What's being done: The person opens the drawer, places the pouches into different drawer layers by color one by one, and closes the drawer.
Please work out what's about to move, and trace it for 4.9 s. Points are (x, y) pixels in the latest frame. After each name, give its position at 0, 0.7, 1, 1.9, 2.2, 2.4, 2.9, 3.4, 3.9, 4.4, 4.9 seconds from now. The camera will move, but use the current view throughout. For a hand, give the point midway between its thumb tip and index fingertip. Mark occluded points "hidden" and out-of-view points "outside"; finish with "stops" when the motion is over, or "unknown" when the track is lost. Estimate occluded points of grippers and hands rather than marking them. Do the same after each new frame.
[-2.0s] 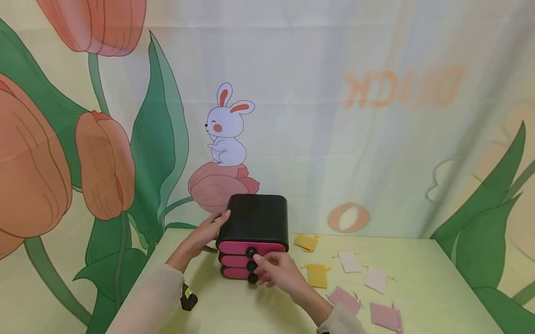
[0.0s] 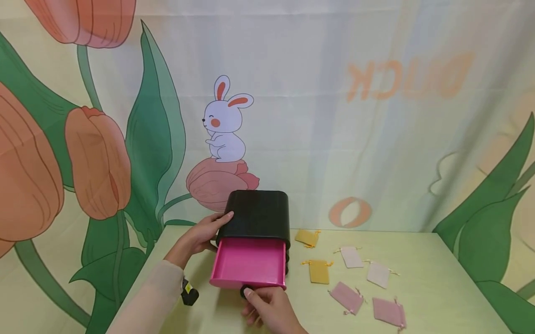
yellow drawstring pouch: (318, 272) (318, 272) (318, 272) (318, 273) (317, 272) (316, 272) (316, 266) (282, 232) (240, 256) (240, 265) (242, 266)
right hand: (246, 287) (304, 273) (318, 252) (319, 258) (320, 258) (320, 258) (319, 249) (290, 220) (250, 239) (250, 243) (304, 220)

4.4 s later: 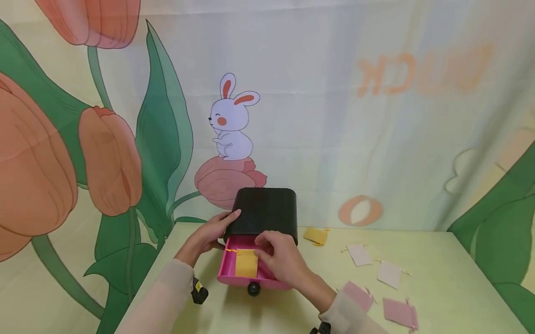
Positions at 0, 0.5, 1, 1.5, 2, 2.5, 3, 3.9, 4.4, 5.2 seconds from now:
pink drawer with black knob: (255, 276) (255, 276) (255, 276) (255, 276) (255, 276) (255, 276) (255, 276) (256, 265) (259, 261) (260, 245)
yellow drawstring pouch: (315, 236) (315, 236) (315, 235) (313, 240) (321, 233) (287, 232) (270, 264) (271, 261) (271, 261) hidden
right hand: (257, 241) (312, 219) (319, 234) (322, 237) (327, 224) (297, 219) (277, 245) (250, 288) (253, 277) (256, 249)

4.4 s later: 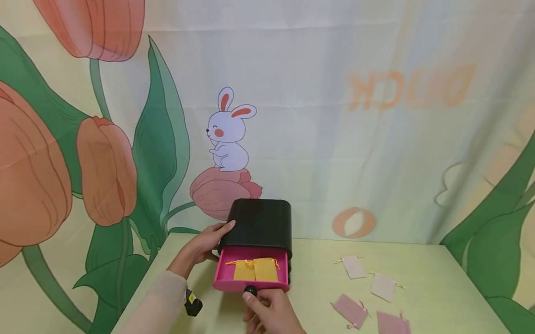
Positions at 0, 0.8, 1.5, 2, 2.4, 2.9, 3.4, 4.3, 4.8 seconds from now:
pink drawer with black knob: (252, 274) (254, 257) stops
pink drawer with black knob: hidden (242, 269) (242, 269) (249, 268) (253, 279) (252, 287) stops
right hand: (247, 290) (250, 261) (250, 268) (252, 271) (250, 287) (248, 304) (254, 316) (353, 302) (353, 304)

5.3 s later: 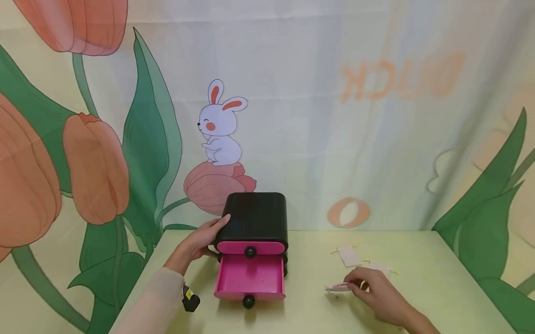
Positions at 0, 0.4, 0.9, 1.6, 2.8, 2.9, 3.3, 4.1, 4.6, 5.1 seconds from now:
dusty pink drawstring pouch: (339, 288) (318, 270) (258, 271) (244, 276) stops
dusty pink drawstring pouch: (388, 310) (388, 310) (388, 310) (388, 310) (388, 310) (388, 310) (388, 310) (380, 312) (326, 285) (280, 269)
right hand: (338, 275) (321, 254) (266, 254) (250, 259) (343, 262) (356, 265) (385, 289) (380, 294) (328, 266) (285, 250)

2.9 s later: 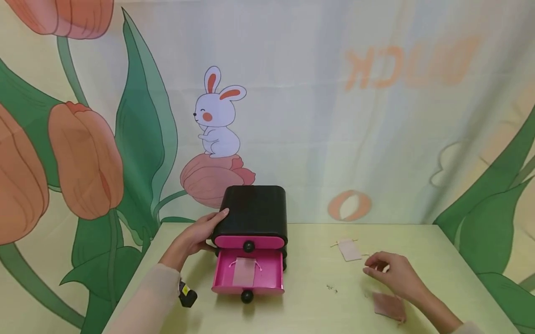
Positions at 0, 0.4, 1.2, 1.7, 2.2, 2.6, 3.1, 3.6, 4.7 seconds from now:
pink drawer with black knob: (248, 276) (248, 276) (248, 276) (248, 276) (248, 276) (248, 276) (248, 276) (248, 276) (249, 265)
dusty pink drawstring pouch: (389, 306) (389, 306) (380, 307) (326, 281) (280, 265) (268, 269) (262, 272) (265, 266) (265, 266)
right hand: (356, 260) (385, 283) (379, 288) (328, 260) (284, 245) (270, 250) (265, 252) (258, 276) (246, 269)

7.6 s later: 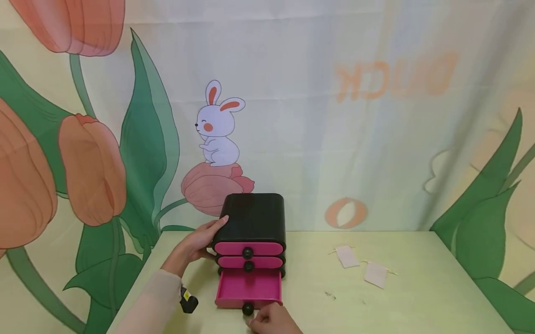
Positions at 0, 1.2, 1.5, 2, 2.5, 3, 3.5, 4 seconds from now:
white drawstring pouch: (347, 257) (343, 260) (342, 260) (335, 265) (295, 271) (262, 278) (251, 286) (245, 288)
right hand: (253, 313) (341, 245) (340, 247) (334, 248) (303, 255) (271, 260) (259, 266) (256, 268)

